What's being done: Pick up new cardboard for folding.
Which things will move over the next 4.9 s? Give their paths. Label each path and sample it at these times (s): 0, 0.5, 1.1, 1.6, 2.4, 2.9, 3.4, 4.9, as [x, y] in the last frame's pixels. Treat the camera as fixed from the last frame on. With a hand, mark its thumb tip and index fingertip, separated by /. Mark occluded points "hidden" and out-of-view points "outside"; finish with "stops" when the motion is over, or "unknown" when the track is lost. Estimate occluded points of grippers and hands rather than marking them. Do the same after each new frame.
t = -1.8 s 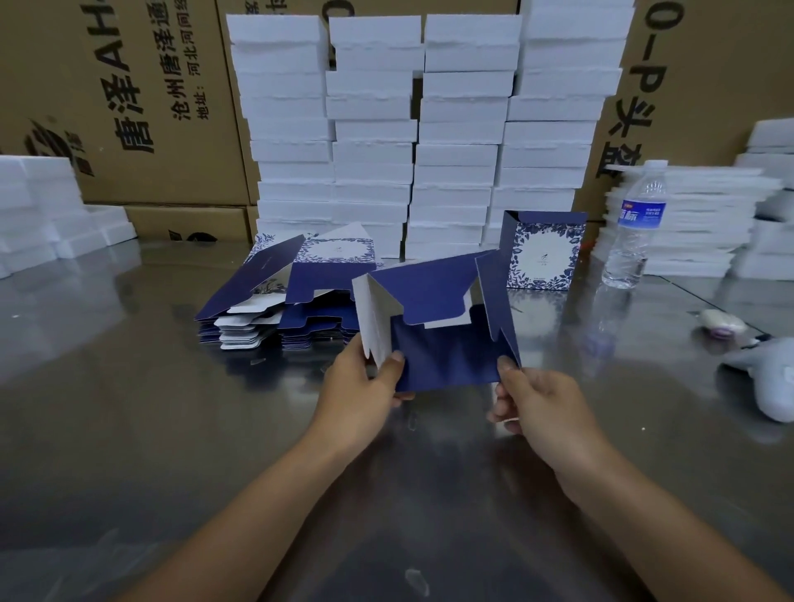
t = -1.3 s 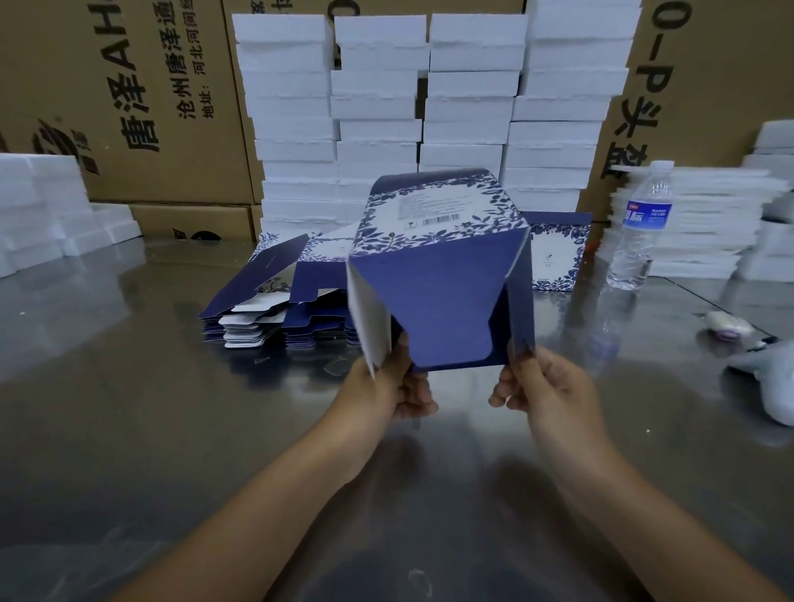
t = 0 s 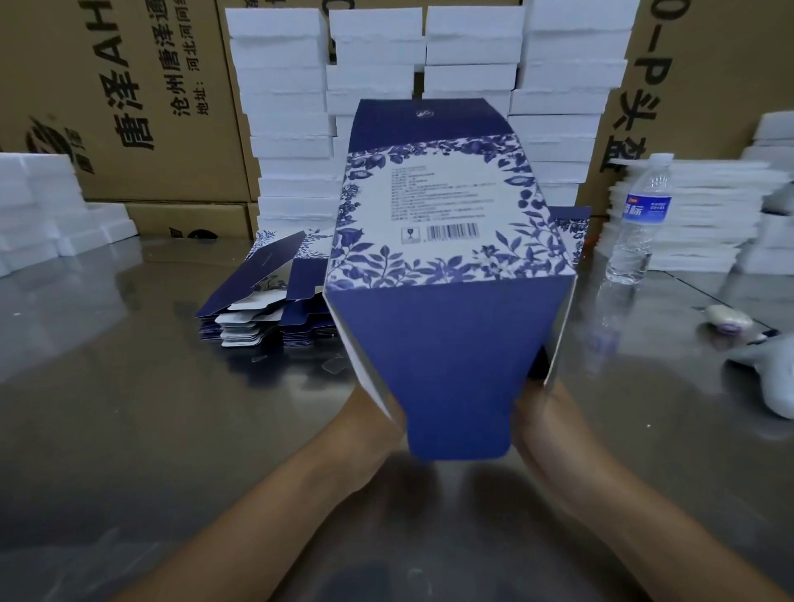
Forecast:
navy and white floral cardboard box: [449, 263] [433, 268] [456, 297] [455, 318] [434, 345] [451, 346] [449, 344] [419, 338]

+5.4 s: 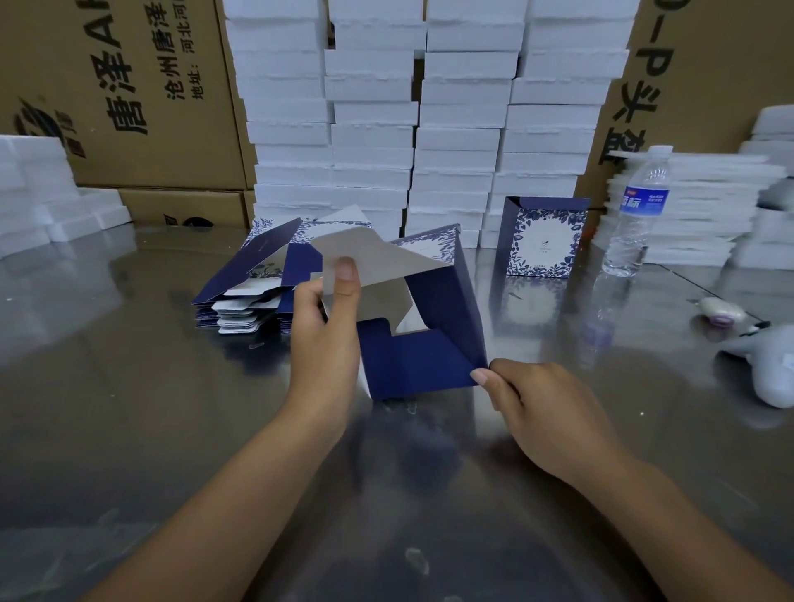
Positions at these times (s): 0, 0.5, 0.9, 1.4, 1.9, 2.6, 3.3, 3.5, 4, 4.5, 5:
navy and white floral cardboard box: [407, 313] [436, 336] [481, 344] [490, 347] [478, 347] [481, 345] [480, 343] [482, 342] [492, 343] [497, 341] [480, 351]
left hand: [346, 262]/[353, 292] [407, 280]/[397, 294] [438, 301]/[449, 280] [449, 341]/[414, 350] [425, 327]/[389, 360] [435, 353]/[388, 383] [428, 394]/[403, 402] [426, 396]/[402, 405] [434, 408]/[419, 406] [448, 348]/[425, 311] [453, 331]/[451, 295]
right hand: [476, 362]/[510, 402] [473, 357]/[505, 290] [524, 309]/[516, 302] [547, 299]/[526, 311] [537, 311]/[502, 306] [542, 305]/[508, 298] [537, 303]/[505, 302] [528, 307]/[510, 305] [579, 298]/[518, 309] [515, 320]/[519, 299] [499, 326]/[498, 307]

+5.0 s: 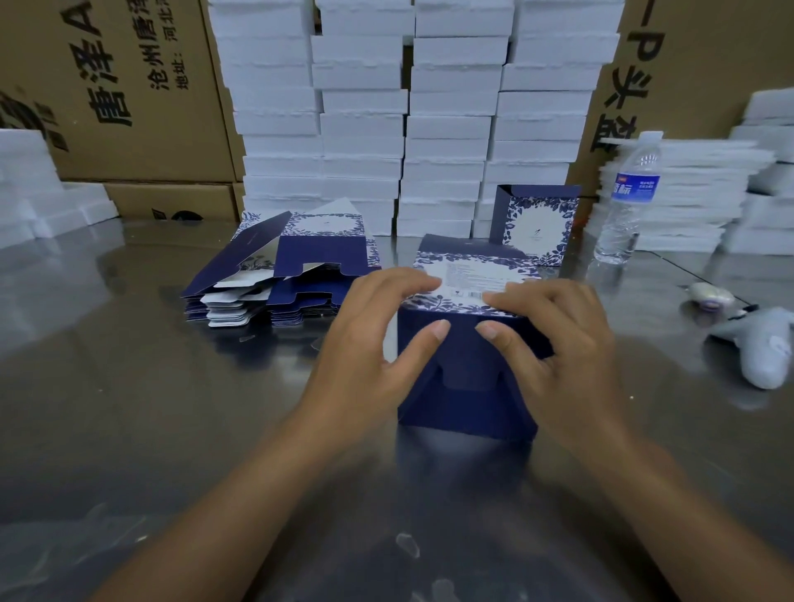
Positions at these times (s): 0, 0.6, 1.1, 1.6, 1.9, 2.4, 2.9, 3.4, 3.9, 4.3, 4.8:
navy and white floral cardboard box: [469, 338] [451, 341] [454, 339] [458, 337] [455, 334] [450, 330] [447, 327] [446, 326] [450, 320] [452, 321] [457, 323]
left hand: [441, 317]/[440, 281] [450, 321]/[451, 306] [429, 311]/[423, 316] [403, 295]/[400, 306] [392, 292]/[395, 304] [389, 289]/[391, 299] [385, 287]/[387, 297] [403, 298]/[396, 262] [437, 345]/[389, 257] [431, 333]/[388, 253] [430, 307]/[391, 234]
right hand: [487, 312]/[488, 293] [473, 319]/[470, 306] [483, 311]/[476, 296] [512, 301]/[500, 304] [514, 303]/[504, 294] [518, 299]/[514, 281] [527, 292]/[515, 287] [495, 317]/[501, 269] [462, 350]/[506, 269] [465, 340]/[512, 261] [474, 336]/[514, 257]

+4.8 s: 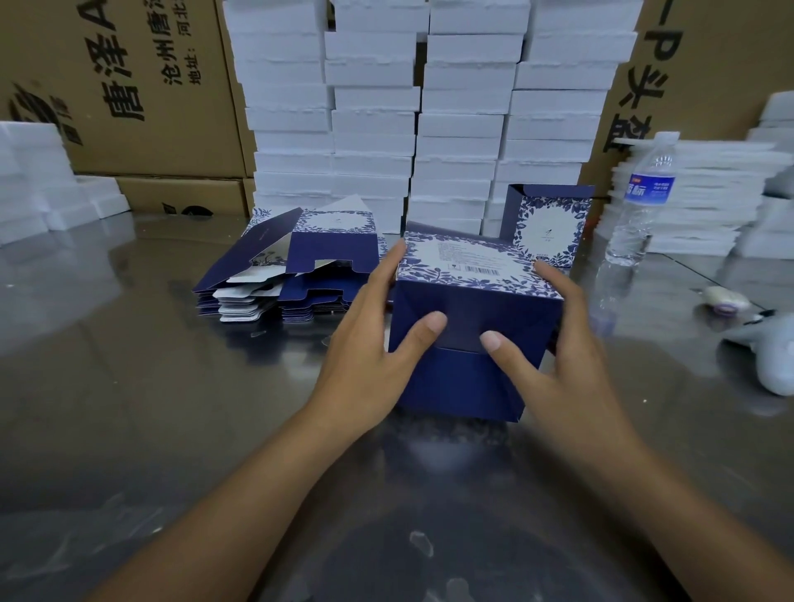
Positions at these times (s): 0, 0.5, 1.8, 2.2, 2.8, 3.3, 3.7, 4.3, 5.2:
navy and white floral cardboard box: [473, 323] [470, 305] [481, 319] [465, 334] [472, 330] [473, 326] [461, 329] [446, 346] [473, 359]
left hand: [447, 306]/[408, 232] [399, 279]/[418, 244] [413, 282]/[394, 246] [461, 310]/[466, 317] [423, 287]/[421, 314] [398, 277]/[397, 298] [397, 264]/[412, 289] [368, 263]/[387, 256] [408, 289]/[422, 262]
right hand: [491, 336]/[531, 257] [537, 296]/[521, 282] [521, 300]/[518, 311] [502, 309]/[498, 318] [526, 294]/[517, 329] [551, 294]/[543, 335] [560, 289]/[532, 295] [528, 295]/[491, 325] [523, 303]/[516, 337]

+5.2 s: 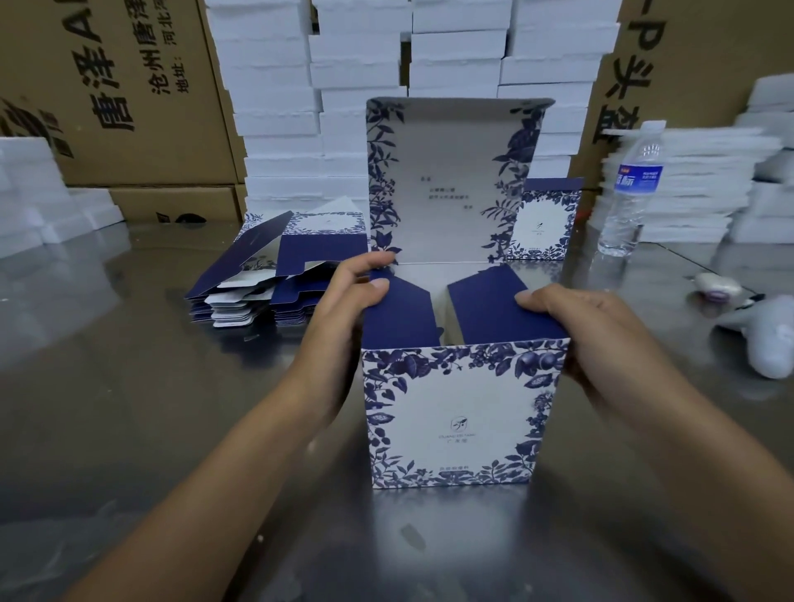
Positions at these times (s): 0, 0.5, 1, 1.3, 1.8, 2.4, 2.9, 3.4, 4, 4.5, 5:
navy and white floral cardboard box: [458, 354] [467, 359] [489, 382] [492, 385] [489, 383] [465, 400] [470, 402] [482, 403] stops
right hand: [506, 297]/[499, 331] [517, 295]/[515, 323] [533, 295]/[550, 309] [545, 283]/[542, 294] [541, 277]/[541, 291] [521, 286]/[504, 276] [519, 280]/[498, 287] [475, 270]/[482, 301] [505, 268]/[511, 300] [509, 267]/[502, 290] [538, 274]/[533, 311]

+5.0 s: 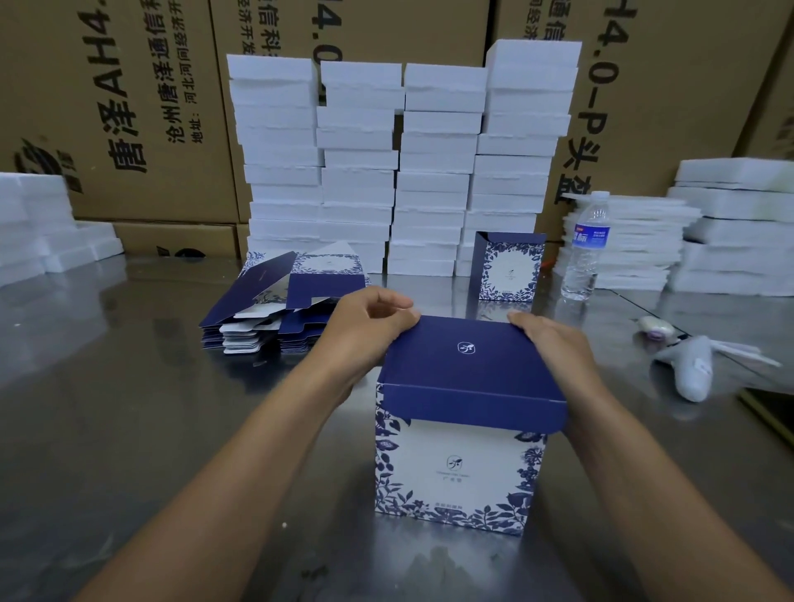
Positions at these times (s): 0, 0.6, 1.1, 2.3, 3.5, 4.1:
navy and white floral cardboard box: [465, 412] [465, 408] [447, 356] [443, 346] stops
left hand: [417, 308]/[417, 308] [446, 373]/[449, 361] [438, 322]/[439, 327] [412, 306]/[433, 295] stops
right hand: [507, 313]/[504, 341] [508, 306]/[502, 308] [459, 327]/[466, 328] [502, 321]/[496, 313] [512, 320]/[502, 313] [507, 314]/[501, 309]

